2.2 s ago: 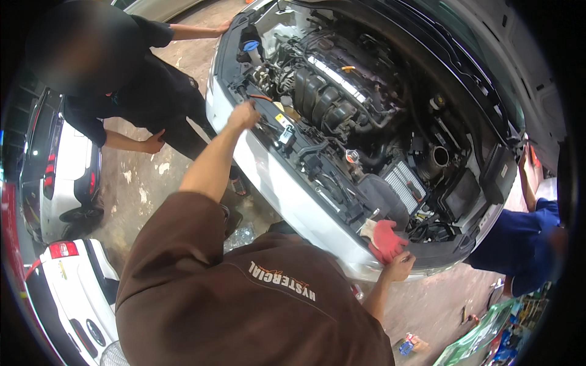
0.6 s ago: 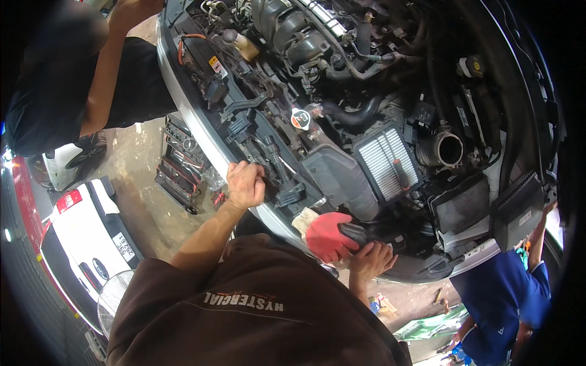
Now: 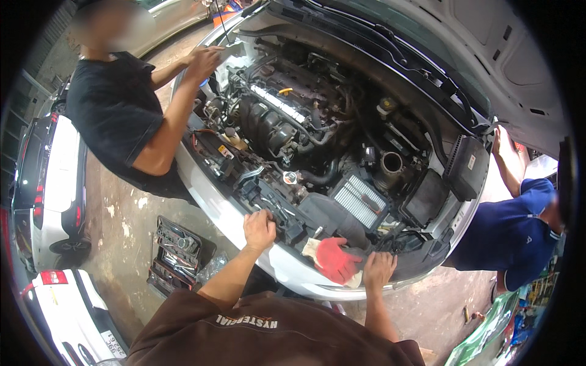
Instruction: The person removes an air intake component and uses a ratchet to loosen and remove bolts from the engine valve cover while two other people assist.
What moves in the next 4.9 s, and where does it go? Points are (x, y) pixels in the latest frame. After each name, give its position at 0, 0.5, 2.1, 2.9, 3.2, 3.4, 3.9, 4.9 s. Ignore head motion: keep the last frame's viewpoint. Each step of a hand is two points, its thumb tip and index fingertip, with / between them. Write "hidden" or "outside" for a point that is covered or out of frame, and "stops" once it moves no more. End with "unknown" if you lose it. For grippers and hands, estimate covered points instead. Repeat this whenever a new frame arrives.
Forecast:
left hand: (270, 221)/(269, 218) (272, 217)/(271, 213) (269, 228)/(270, 224) (258, 235)/(260, 230) (266, 229)/(267, 224) (271, 224)/(271, 219) (273, 220)/(272, 216) (266, 223)/(266, 218)

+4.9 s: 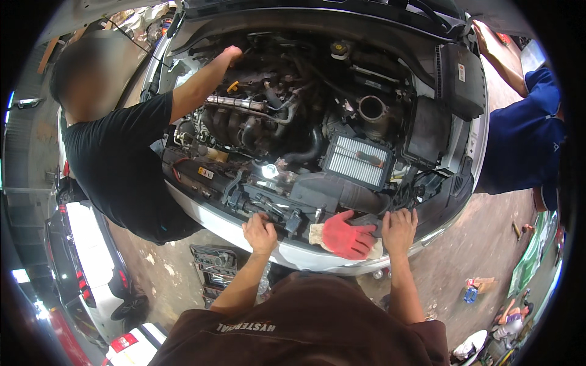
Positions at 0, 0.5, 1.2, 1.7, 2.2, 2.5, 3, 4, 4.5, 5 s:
black ignition coil: (285, 219) (285, 219) (285, 219) (285, 219) (285, 219) (285, 219) (290, 216) (326, 285) (321, 303) (318, 305)
left hand: (267, 222)/(266, 218) (266, 223)/(265, 219) (272, 220)/(272, 221) (273, 219)/(273, 222) (269, 222)/(271, 225) (267, 224)/(270, 226) (277, 203)/(269, 211) (329, 301)/(326, 275) (320, 322)/(325, 305) (305, 296)/(321, 303)
right hand: (388, 213)/(392, 215) (388, 214)/(392, 215) (393, 210)/(397, 212) (393, 209)/(399, 210) (392, 211)/(397, 213) (392, 212)/(396, 215) (390, 210)/(394, 212) (325, 282)/(321, 260) (333, 280)/(322, 265) (329, 281)/(322, 265)

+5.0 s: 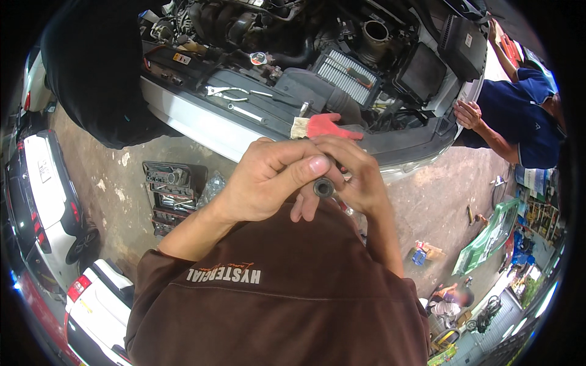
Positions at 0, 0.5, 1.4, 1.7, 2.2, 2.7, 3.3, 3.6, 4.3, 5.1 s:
black ignition coil: (324, 185) (331, 174) (326, 173) (315, 164) (328, 160) (311, 55) (205, 50) (199, 33) hidden hidden
left hand: (323, 156)/(333, 178) (318, 153)/(336, 164) (311, 181)/(311, 155) (287, 133)/(282, 157) (291, 127)/(293, 147) (241, 103)/(242, 107) (253, 120)/(247, 109) (250, 121)/(246, 112) (245, 116)/(246, 110) (222, 196)/(223, 195)
right hand: (322, 172)/(318, 148) (315, 185)/(315, 167) (344, 182)/(342, 159) (339, 180)/(336, 158) (341, 189)/(347, 145) (304, 65)/(321, 47) (201, 68)/(214, 44) (192, 58)/(208, 33) (410, 176)/(405, 176) (300, 236)/(299, 242)

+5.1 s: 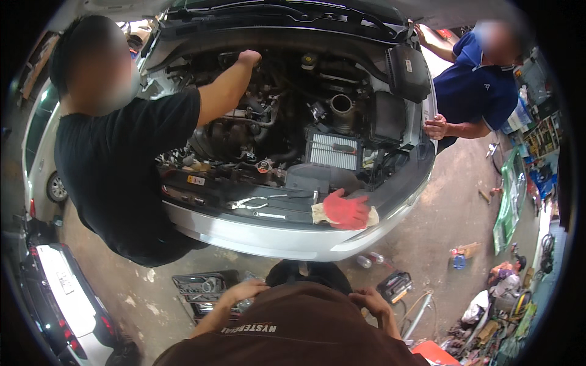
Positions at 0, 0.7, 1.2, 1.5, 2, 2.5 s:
left hand: (269, 289)/(269, 289) (290, 223)/(290, 227) (276, 212)/(271, 213) (279, 214)/(277, 215) (280, 218)/(279, 220) (289, 206)/(286, 207)
right hand: (350, 296)/(351, 302) (386, 265)/(391, 268) (383, 137)/(385, 142) (347, 152)/(350, 152) (330, 136)/(333, 140) (361, 147)/(363, 148)

